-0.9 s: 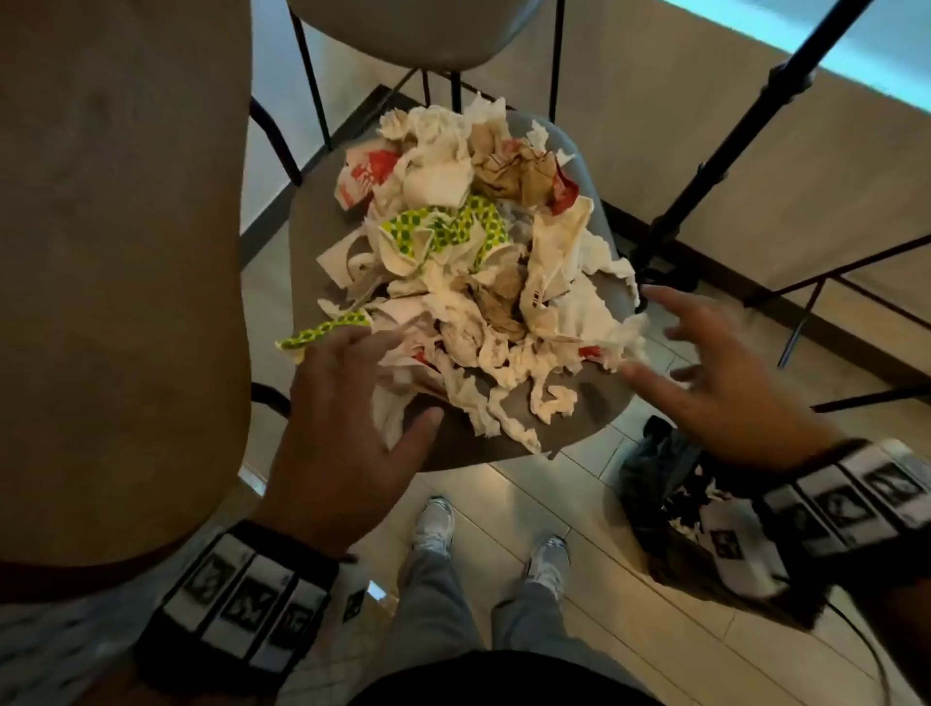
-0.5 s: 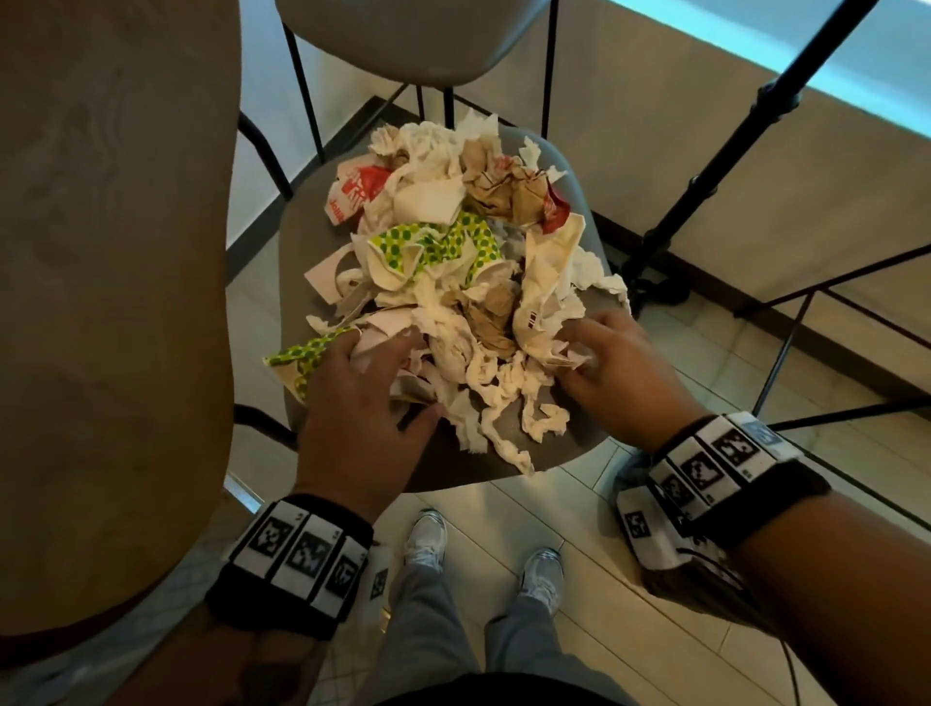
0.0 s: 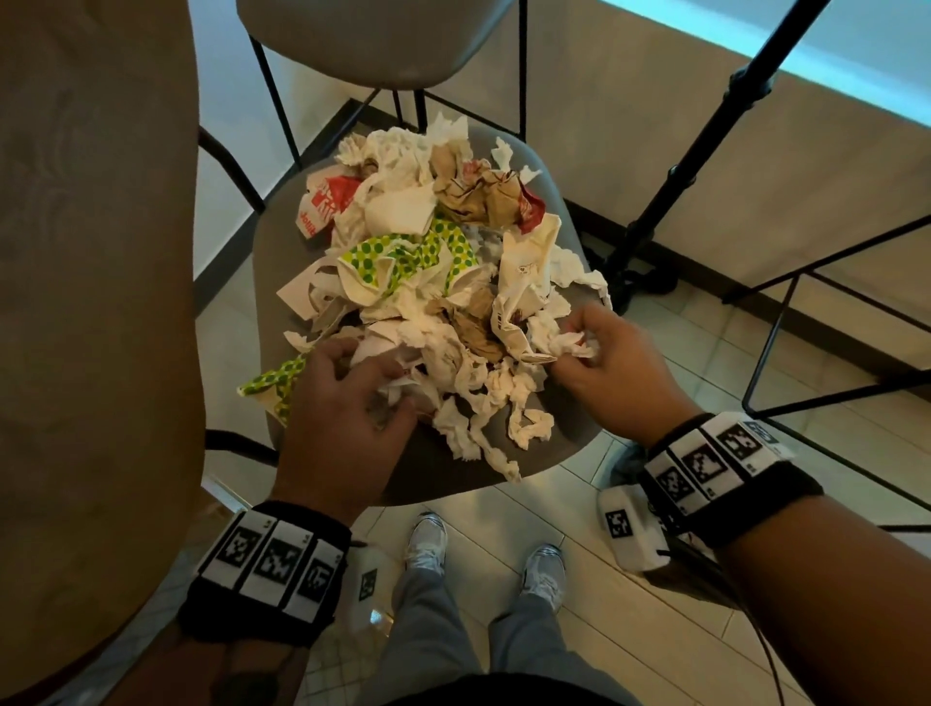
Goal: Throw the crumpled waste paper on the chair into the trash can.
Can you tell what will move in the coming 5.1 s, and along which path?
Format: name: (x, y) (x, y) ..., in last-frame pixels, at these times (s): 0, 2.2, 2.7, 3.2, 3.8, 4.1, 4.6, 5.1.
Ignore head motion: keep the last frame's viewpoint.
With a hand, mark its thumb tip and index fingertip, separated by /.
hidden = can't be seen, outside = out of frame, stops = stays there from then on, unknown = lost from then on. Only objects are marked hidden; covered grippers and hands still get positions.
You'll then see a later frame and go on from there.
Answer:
red and white paper wrapper: (390, 370) (902, 458) (737, 508) (709, 498) stops
small white tissue wad: (570, 341) (920, 585) (804, 571) hidden hidden hidden hidden hidden
green dotted paper cup: (276, 384) (276, 384) (276, 384) (276, 384) (276, 384) (276, 384) (276, 384) (300, 370)
left hand: (415, 400)/(402, 363) outside (768, 521)/(758, 510) (748, 534)/(723, 492) (627, 513)/(625, 489) (435, 461)/(410, 423) (385, 391)/(316, 324) (326, 388)/(289, 351)
right hand: (553, 357)/(556, 342) (919, 584)/(928, 589) (806, 562)/(801, 561) (774, 579)/(763, 580) (708, 426)/(698, 420) (609, 300)/(614, 266) (465, 240)/(471, 162) (484, 227)/(495, 187)

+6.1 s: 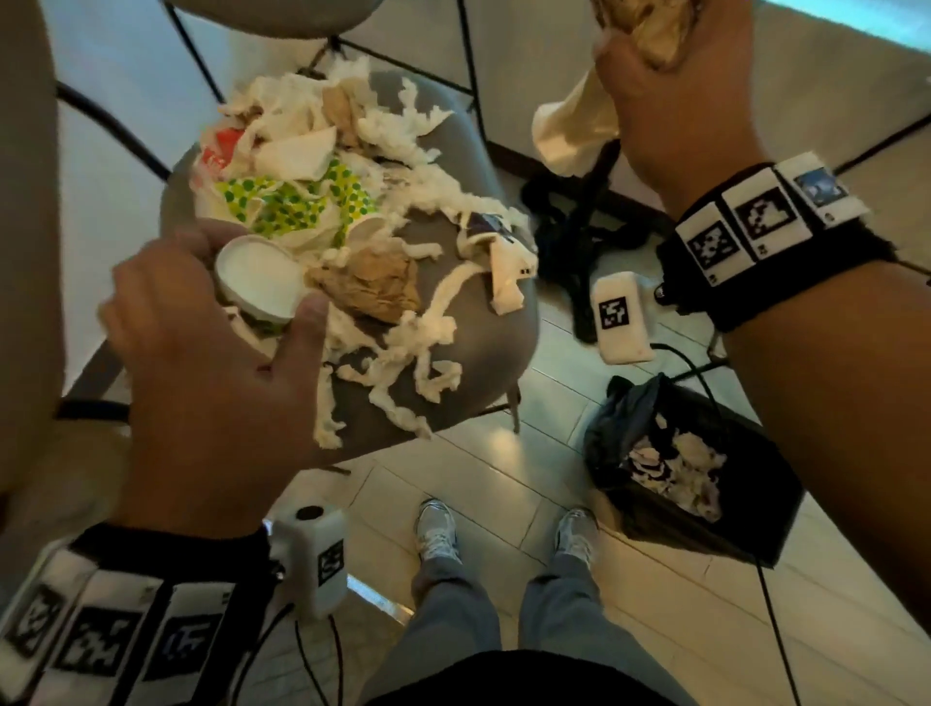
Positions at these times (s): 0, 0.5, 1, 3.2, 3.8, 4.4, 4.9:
green dotted paper cup: (260, 287) (662, 404) (670, 446) hidden (683, 432) stops
crumpled brown paper with white piece: (640, 32) (918, 455) (763, 500) hidden hidden hidden hidden
left hand: (333, 305)/(255, 260) (772, 433)/(748, 386) (746, 460)/(688, 418) unknown
right hand: (611, 36)/(640, 13) (894, 449)/(930, 440) (772, 480)/(762, 497) unknown

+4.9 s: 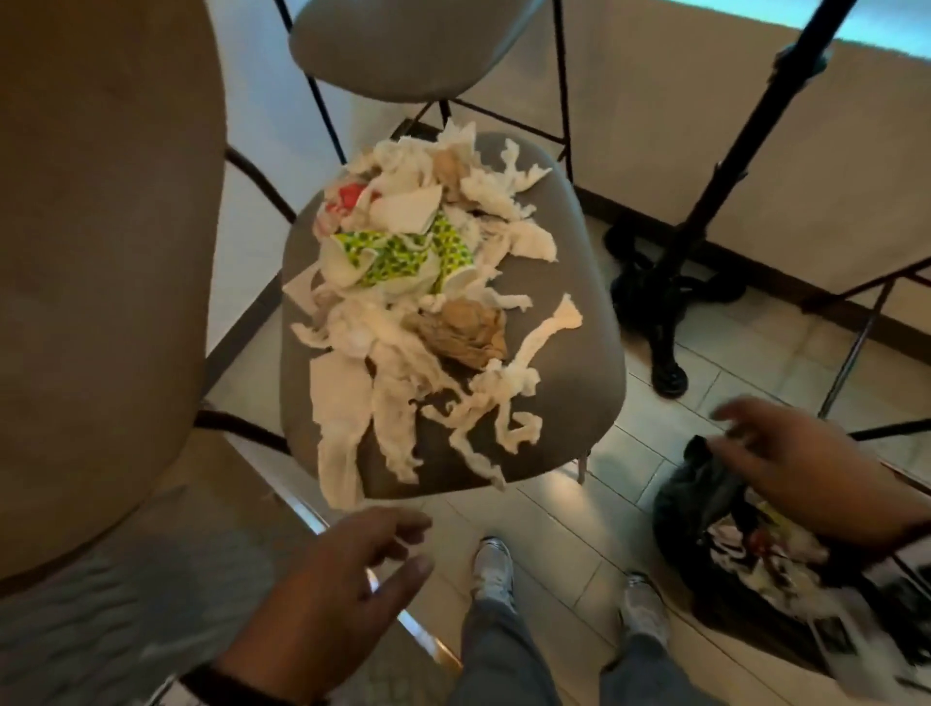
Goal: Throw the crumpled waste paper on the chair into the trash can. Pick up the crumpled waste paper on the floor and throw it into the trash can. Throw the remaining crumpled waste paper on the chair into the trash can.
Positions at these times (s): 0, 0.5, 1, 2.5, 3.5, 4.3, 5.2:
flat white napkin: (340, 422) (328, 382) (372, 406) (823, 549) hidden hidden hidden
twisted white tissue strip: (498, 393) (500, 386) (510, 380) (852, 602) hidden hidden hidden
large crumpled white tissue: (390, 357) (390, 357) (390, 357) (390, 357) (390, 357) (431, 371) (455, 366)
crumpled brown paper ball: (464, 330) (464, 330) (464, 330) (464, 330) (464, 330) (463, 353) (524, 307)
left hand: (431, 563)/(434, 528) (424, 419)/(368, 356) (386, 410)/(378, 400) (859, 577)/(799, 506) (513, 531)/(518, 501) (444, 394)/(422, 329) (436, 368)/(432, 367)
right hand: (702, 449)/(698, 422) (476, 468)/(472, 406) (499, 386)/(502, 387) (886, 596)/(892, 612) (694, 455)/(685, 444) (453, 371)/(458, 339) (500, 339)/(508, 317)

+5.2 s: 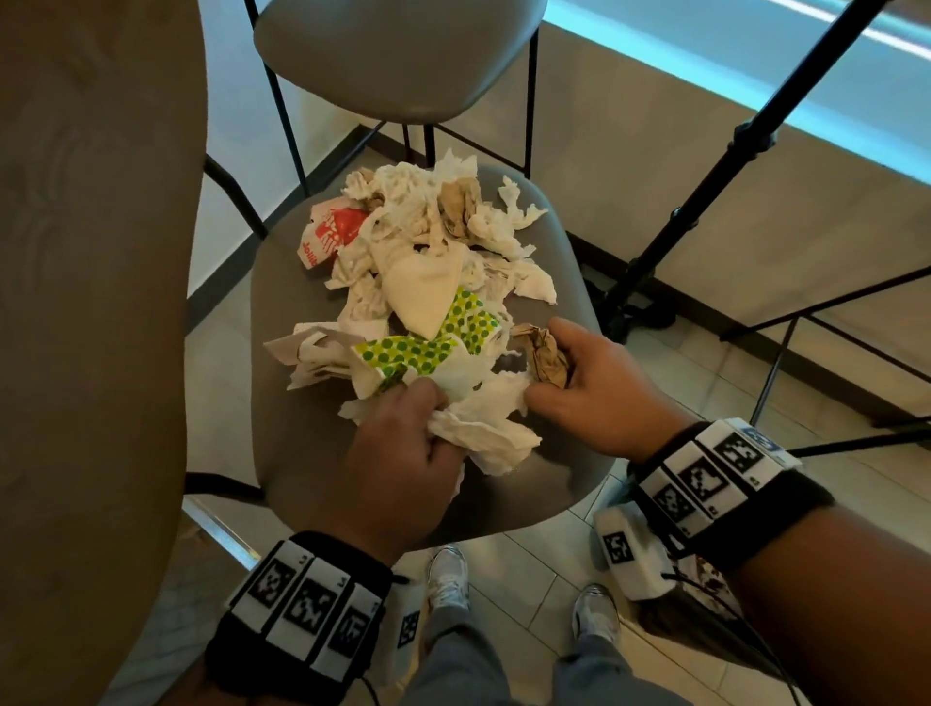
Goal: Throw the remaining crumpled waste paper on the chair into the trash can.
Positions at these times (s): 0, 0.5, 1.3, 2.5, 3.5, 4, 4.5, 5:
large crumpled white tissue: (480, 418) (524, 390) outside (719, 548) hidden hidden hidden hidden
crumpled brown paper ball: (543, 355) (595, 335) outside (749, 583) hidden hidden hidden hidden
crushed green dotted paper cup: (400, 355) (400, 355) (400, 355) (400, 355) (400, 355) (439, 382) (443, 384) (456, 396)
green dotted paper cup with tissue: (470, 320) (470, 320) (470, 320) (470, 320) (470, 320) (472, 343) (483, 337) (615, 360)
left hand: (458, 419)/(451, 417) (493, 387)/(483, 398) outside (715, 562)/(696, 516) (528, 561)/(532, 538) (480, 440)/(428, 341) (455, 415)/(425, 335) (496, 427)/(469, 347)
right hand: (521, 388)/(528, 365) (560, 369)/(575, 350) outside (751, 586)/(777, 590) (676, 539)/(666, 518) (453, 407)/(453, 297) (483, 384)/(471, 338) (640, 406)/(640, 350)

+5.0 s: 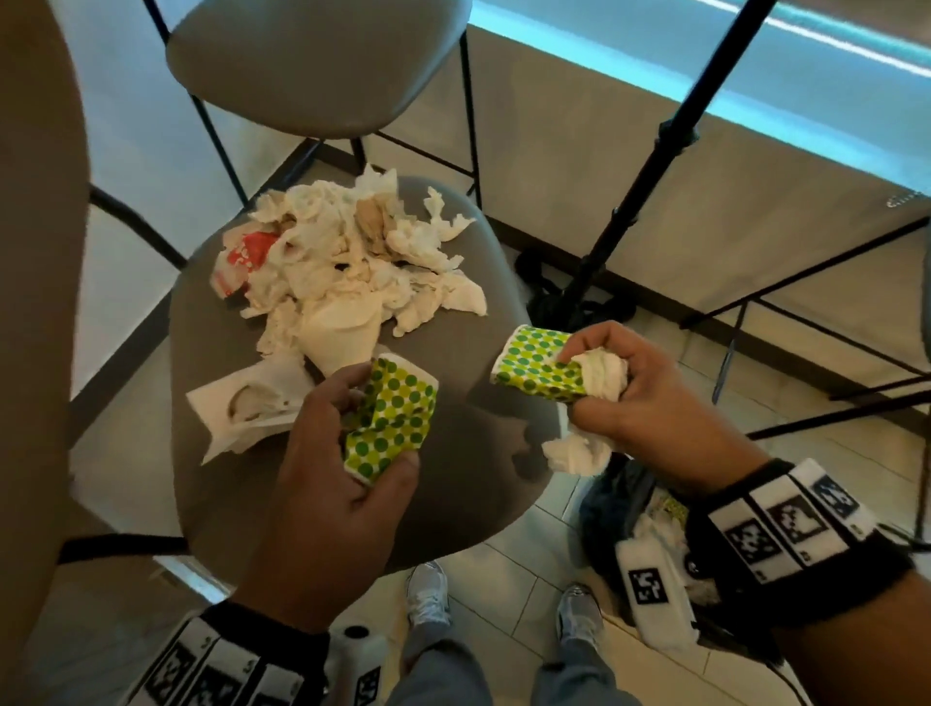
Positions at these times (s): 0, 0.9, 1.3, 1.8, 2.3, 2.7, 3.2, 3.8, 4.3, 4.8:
crushed green dotted paper cup: (390, 418) (663, 522) (657, 554) stops
green dotted paper cup with tissue: (550, 367) (746, 575) (693, 568) stops
square white paper holder: (250, 405) (250, 405) (250, 405) (250, 405) (250, 405) (250, 405) (283, 409) (289, 420) (293, 427) (613, 468)
flattened white paper cup: (340, 332) (340, 332) (340, 332) (340, 332) (340, 332) (340, 332) (329, 343) (346, 352) (403, 349) (749, 452)
left hand: (413, 454)/(372, 375) (716, 547)/(713, 508) (702, 567)/(680, 507) (658, 557)/(655, 542) (468, 561)/(468, 521) (336, 434)/(231, 340) (329, 429)/(267, 372) (335, 447)/(273, 379) (343, 461)/(278, 389) (659, 512)/(618, 419)
right hand: (564, 417)/(558, 360) (776, 592)/(783, 582) (741, 572)/(762, 576) unknown

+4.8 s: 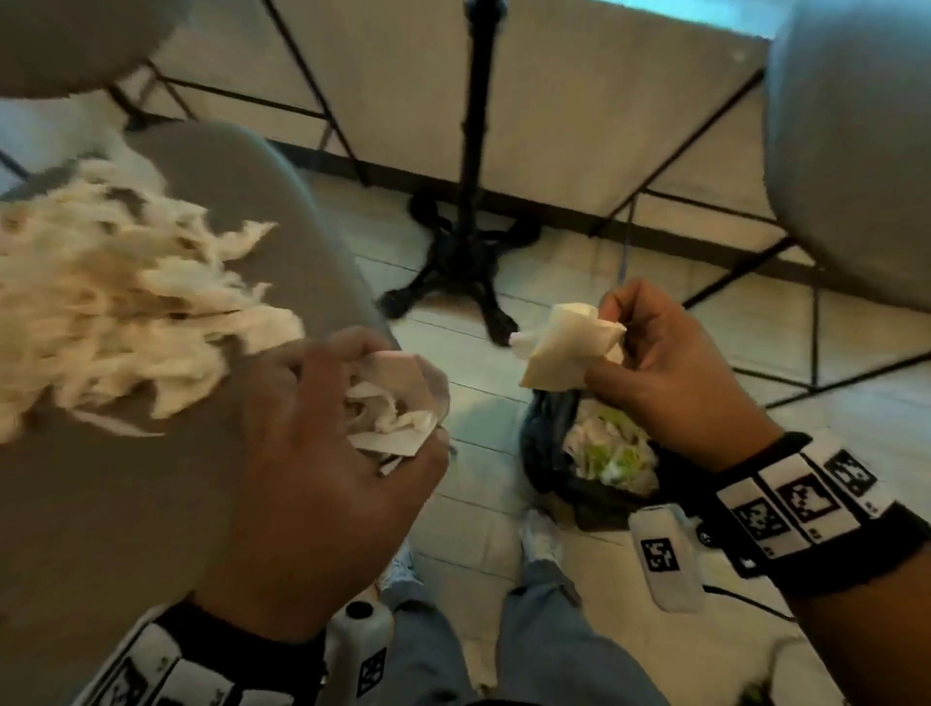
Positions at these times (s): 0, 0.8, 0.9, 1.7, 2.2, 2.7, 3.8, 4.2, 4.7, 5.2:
square white paper holder: (393, 408) (639, 445) (635, 439) hidden hidden hidden hidden hidden hidden hidden
flattened white paper cup: (567, 349) (679, 451) (661, 435) stops
long tangled white tissue: (124, 320) (124, 320) (124, 320) (124, 320) (128, 327) (195, 312) (215, 353) (187, 342) (136, 320) (517, 354)
left hand: (447, 443)/(393, 352) (650, 480)/(634, 414) (642, 484)/(624, 413) (415, 487)/(410, 426) (26, 431)/outside (143, 359)/outside outside outside outside (385, 326)/(396, 326)
right hand: (580, 374)/(597, 331) (674, 453)/(684, 448) (673, 457)/(688, 447) (520, 422)/(518, 409) (70, 412)/(159, 248) (188, 353)/(178, 286) (243, 320)/(220, 310) (219, 287)/(192, 274) (183, 253)/(124, 224) (716, 362)/(746, 339)

